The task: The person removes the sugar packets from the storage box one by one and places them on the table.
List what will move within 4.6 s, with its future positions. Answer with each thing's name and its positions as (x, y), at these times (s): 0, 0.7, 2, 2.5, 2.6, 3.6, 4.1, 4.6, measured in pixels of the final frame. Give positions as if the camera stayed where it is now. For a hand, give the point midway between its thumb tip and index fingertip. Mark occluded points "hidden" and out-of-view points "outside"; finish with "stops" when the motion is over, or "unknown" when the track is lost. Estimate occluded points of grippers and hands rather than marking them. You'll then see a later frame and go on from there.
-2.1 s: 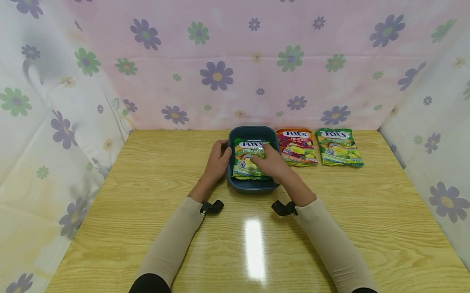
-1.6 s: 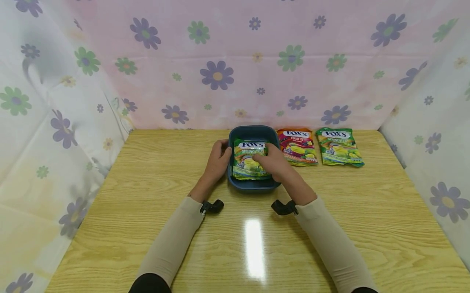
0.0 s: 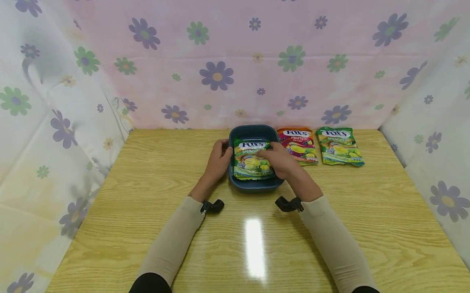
green Fox's candy packet: (253, 159) (253, 158) (253, 157) (252, 157) (252, 157) (253, 155) (254, 153) (258, 150)

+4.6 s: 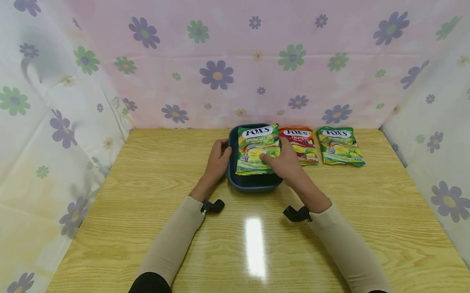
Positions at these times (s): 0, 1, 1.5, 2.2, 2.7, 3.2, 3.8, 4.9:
green Fox's candy packet: (258, 150) (287, 152) (302, 156) (313, 169) (309, 182) (303, 188) stops
right hand: (263, 147) (297, 147) (314, 150) (318, 164) (313, 175) (307, 182) (310, 183) (316, 186)

